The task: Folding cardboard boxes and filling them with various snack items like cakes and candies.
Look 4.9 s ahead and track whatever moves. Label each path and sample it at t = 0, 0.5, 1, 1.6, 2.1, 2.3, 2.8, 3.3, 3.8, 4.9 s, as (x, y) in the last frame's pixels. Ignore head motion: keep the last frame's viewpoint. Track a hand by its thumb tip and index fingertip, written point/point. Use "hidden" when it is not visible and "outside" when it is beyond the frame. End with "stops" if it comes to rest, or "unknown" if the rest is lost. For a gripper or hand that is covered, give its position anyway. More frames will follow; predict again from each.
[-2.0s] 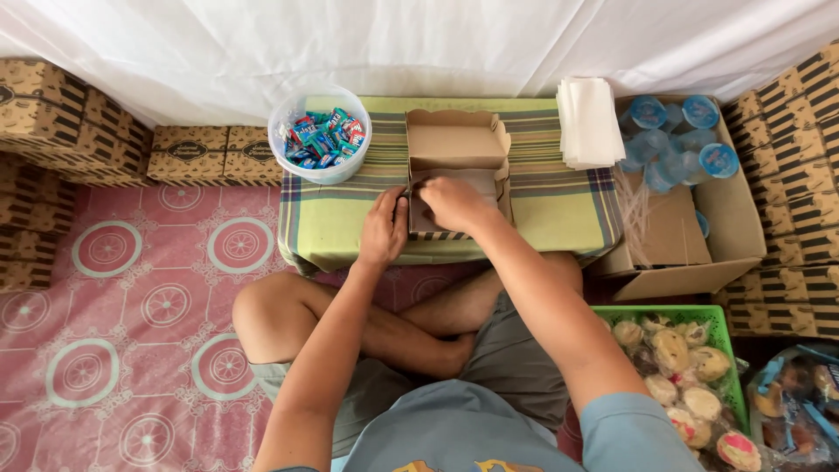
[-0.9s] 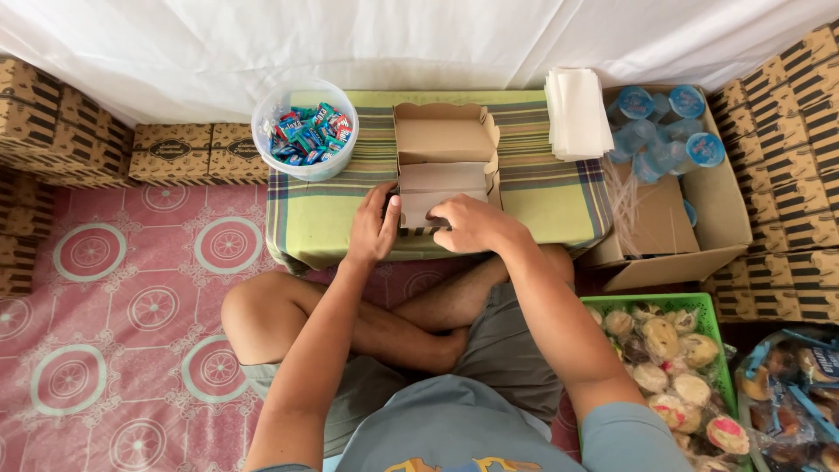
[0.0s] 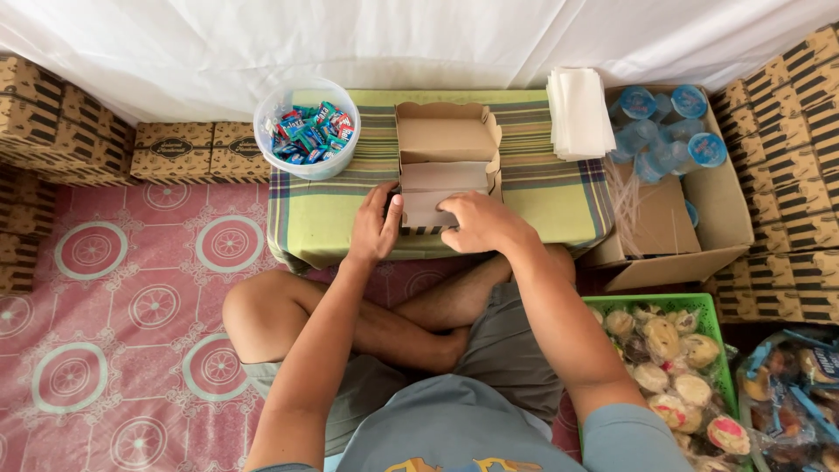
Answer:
white paper liner: (443, 187) (444, 189) (429, 194) (423, 204) (422, 198) (421, 197) (427, 211) (422, 204) (435, 194) (455, 197)
left hand: (398, 198)/(399, 183) (399, 198)/(400, 182) (398, 198)/(400, 183) (399, 197)/(400, 182) (399, 197)/(400, 183) (399, 197)/(399, 183) (399, 196)/(402, 182) (400, 197)/(402, 182) (400, 197)/(401, 182) (426, 215)/(433, 193)
right hand: (453, 232)/(454, 227) (459, 234)/(469, 232) (435, 211)/(432, 190) (420, 205)/(433, 196) (417, 214)/(435, 199) (417, 215)/(434, 198) (420, 198)/(429, 193) (427, 199)/(436, 201) (457, 192)/(461, 197) (472, 209)/(482, 195)

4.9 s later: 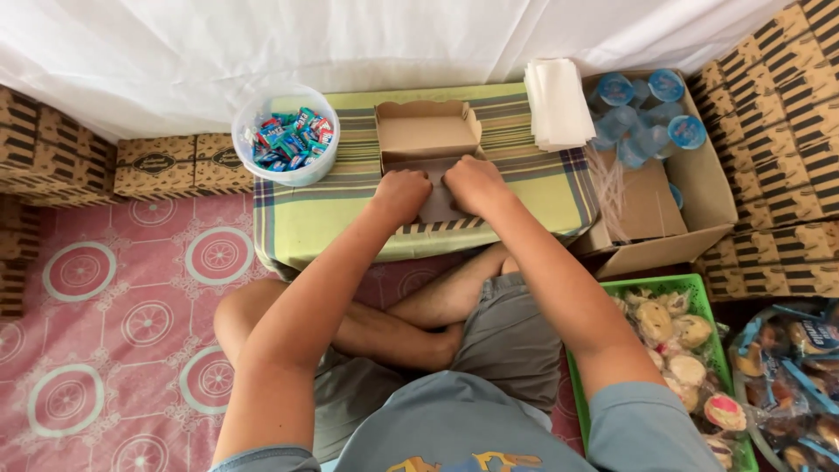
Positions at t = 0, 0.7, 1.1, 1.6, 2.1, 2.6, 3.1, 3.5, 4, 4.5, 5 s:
white paper liner: (438, 194) (437, 192) (429, 192) (421, 198) (422, 197) (424, 196) (436, 191) stops
left hand: (411, 214)/(416, 192) (408, 220)/(412, 189) (409, 164)/(410, 147) (386, 163)/(411, 137) (387, 157)/(410, 140) (399, 161)/(410, 138) (418, 163)/(424, 132) (376, 172)/(363, 156) (383, 224)/(377, 194) (399, 230)/(387, 200) (403, 231)/(387, 200)
right hand: (455, 205)/(464, 190) (456, 207)/(468, 193) (456, 207)/(464, 191) (451, 213)/(456, 202) (445, 215)/(457, 201) (448, 209)/(456, 197) (445, 218)/(458, 198) (495, 216)/(510, 181) (546, 199)/(552, 178) (676, 156)/(706, 127) (667, 149)/(685, 138)

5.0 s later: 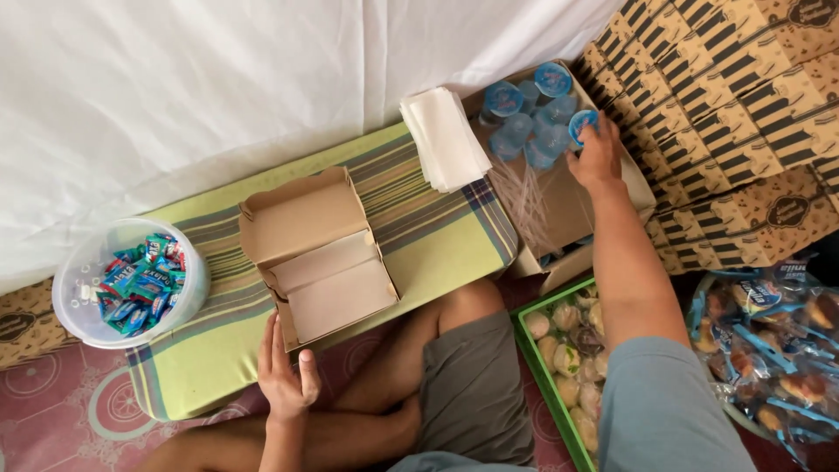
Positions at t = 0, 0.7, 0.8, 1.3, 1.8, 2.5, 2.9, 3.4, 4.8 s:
sealed water cup with blue lid: (583, 128) (583, 143) (581, 154) (601, 175) (416, 350) (374, 387) (380, 388) (398, 397) (373, 410)
left hand: (307, 347)/(280, 318) (307, 346)/(281, 316) (308, 347)/(282, 317) (308, 358)/(281, 326) (432, 386)/(383, 325) (405, 425)/(373, 389) (409, 425)/(387, 406) outside/(353, 446) (333, 425)/(321, 395)
right hand: (571, 153)/(583, 141) (582, 163)/(583, 143) (575, 176)/(580, 162) (600, 174)/(623, 153) (398, 379)/(390, 321) (353, 428)/(356, 355) (373, 425)/(376, 347) (376, 434)/(379, 386) (362, 445)/(366, 384)

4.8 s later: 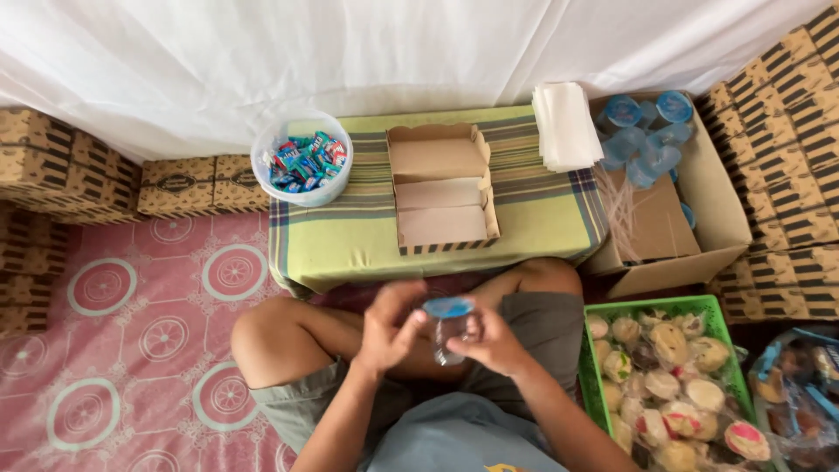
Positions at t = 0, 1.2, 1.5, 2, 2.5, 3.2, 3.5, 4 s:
sealed water cup with blue lid: (448, 326) (422, 214) (418, 217) (417, 220) (417, 217) stops
left hand: (426, 314)/(421, 289) (425, 264)/(392, 199) (425, 262)/(392, 201) (425, 260)/(390, 201) (426, 257)/(390, 198) (427, 266)/(382, 194) (427, 267)/(383, 195) (428, 261)/(394, 202)
right hand: (440, 343)/(454, 298) (418, 221)/(441, 189) (424, 213)/(435, 195) (429, 217)/(430, 195) (416, 213)/(426, 187) (424, 219)/(426, 184) (452, 213)/(452, 183) (662, 201)/(673, 193)

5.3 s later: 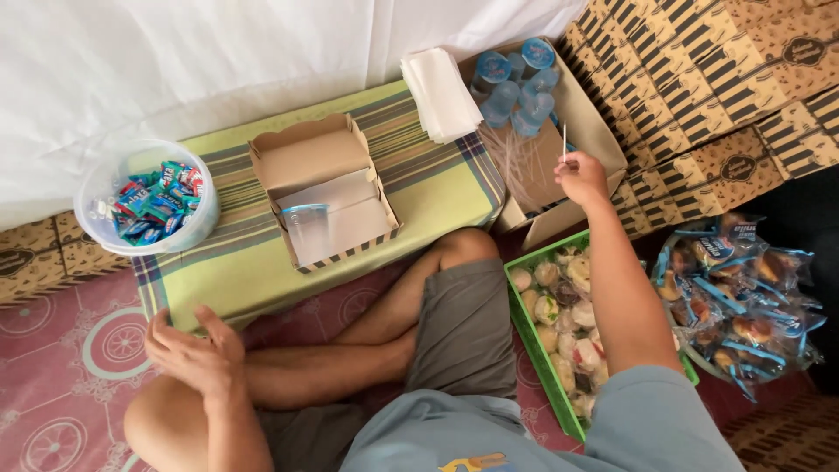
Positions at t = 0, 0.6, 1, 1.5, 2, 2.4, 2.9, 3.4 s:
thin clear straw: (565, 144) (457, 166) (350, 262) (341, 254) (340, 249) (331, 189) (318, 196) (322, 194)
left hand: (206, 309)/(170, 306) (374, 352)/(368, 328) (343, 271)/(339, 255) (310, 266)/(303, 255) (304, 267)/(298, 260) (321, 249)/(264, 223) (342, 270)/(286, 231) (339, 268)/(288, 234)
right hand: (563, 167)/(559, 161) (471, 196)/(463, 183) (381, 260)/(371, 256) (376, 251)/(370, 240) (381, 238)/(375, 231) (370, 185)/(364, 181) (343, 190)/(336, 187) (351, 193)/(353, 198)

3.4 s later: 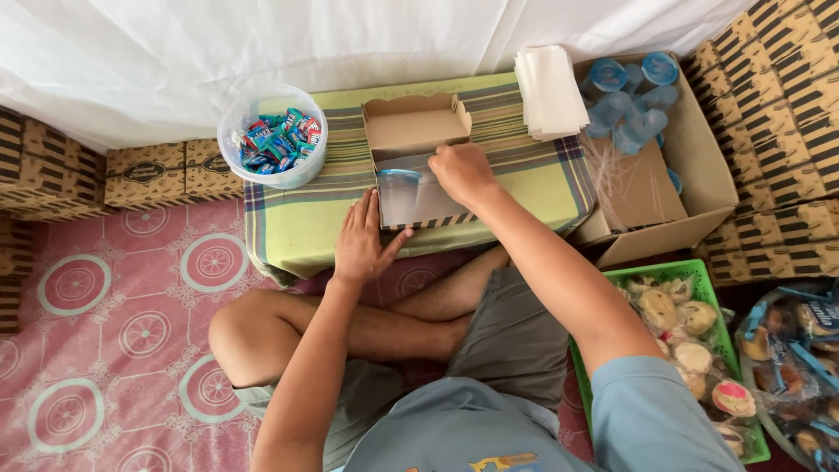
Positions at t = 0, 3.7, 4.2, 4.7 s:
blue Susu Vanila bun packet: hidden (826, 320) outside outside
right hand: (439, 166)/(439, 171) (769, 329)/(812, 323) (827, 311)/outside outside

